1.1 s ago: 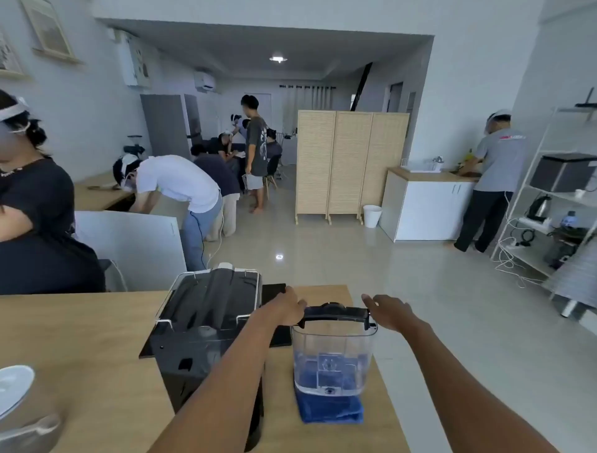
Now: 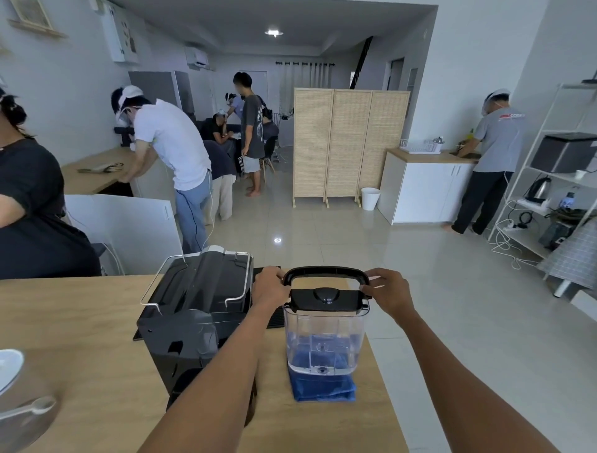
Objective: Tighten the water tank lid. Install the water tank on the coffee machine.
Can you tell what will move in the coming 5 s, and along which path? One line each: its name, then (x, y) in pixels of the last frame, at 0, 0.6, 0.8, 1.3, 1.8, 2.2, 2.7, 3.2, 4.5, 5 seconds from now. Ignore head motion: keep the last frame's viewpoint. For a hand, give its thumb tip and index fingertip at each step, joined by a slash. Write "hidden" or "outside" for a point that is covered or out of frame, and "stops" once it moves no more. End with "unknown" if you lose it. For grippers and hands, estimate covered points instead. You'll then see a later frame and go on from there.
clear water tank with black lid: (325, 331) (324, 331) (324, 331) (324, 335) (326, 333) (325, 331) (325, 331) (326, 333) (226, 359) (186, 366)
left hand: (288, 289)/(291, 285) (297, 275)/(295, 289) (300, 283)/(299, 283) (306, 307)/(305, 292) (308, 317)/(304, 288) (311, 332)/(304, 285) (309, 341)/(300, 289) (307, 341)/(300, 291) (195, 360)/(176, 295) (153, 369)/(126, 307)
right hand: (362, 291)/(364, 282) (365, 290)/(361, 282) (361, 284)/(355, 283) (353, 310)/(346, 293) (351, 319)/(350, 289) (344, 338)/(352, 290) (342, 340)/(352, 293) (344, 343)/(355, 294) (247, 365)/(262, 287) (208, 370)/(230, 296)

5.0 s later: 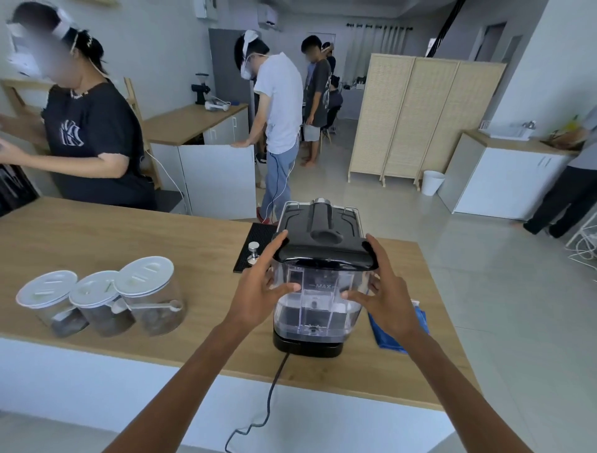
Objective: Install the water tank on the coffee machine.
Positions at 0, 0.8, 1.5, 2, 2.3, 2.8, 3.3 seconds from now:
left hand: (301, 286)/(284, 232) (301, 274)/(277, 230) (296, 286)/(278, 242) (295, 293)/(277, 251) (294, 294)/(275, 255) (292, 294)/(269, 255) (285, 299)/(264, 260)
right hand: (342, 296)/(367, 238) (335, 291)/(368, 243) (330, 294)/(364, 250) (333, 302)/(365, 260) (332, 300)/(368, 262) (332, 301)/(368, 264) (336, 302)/(373, 268)

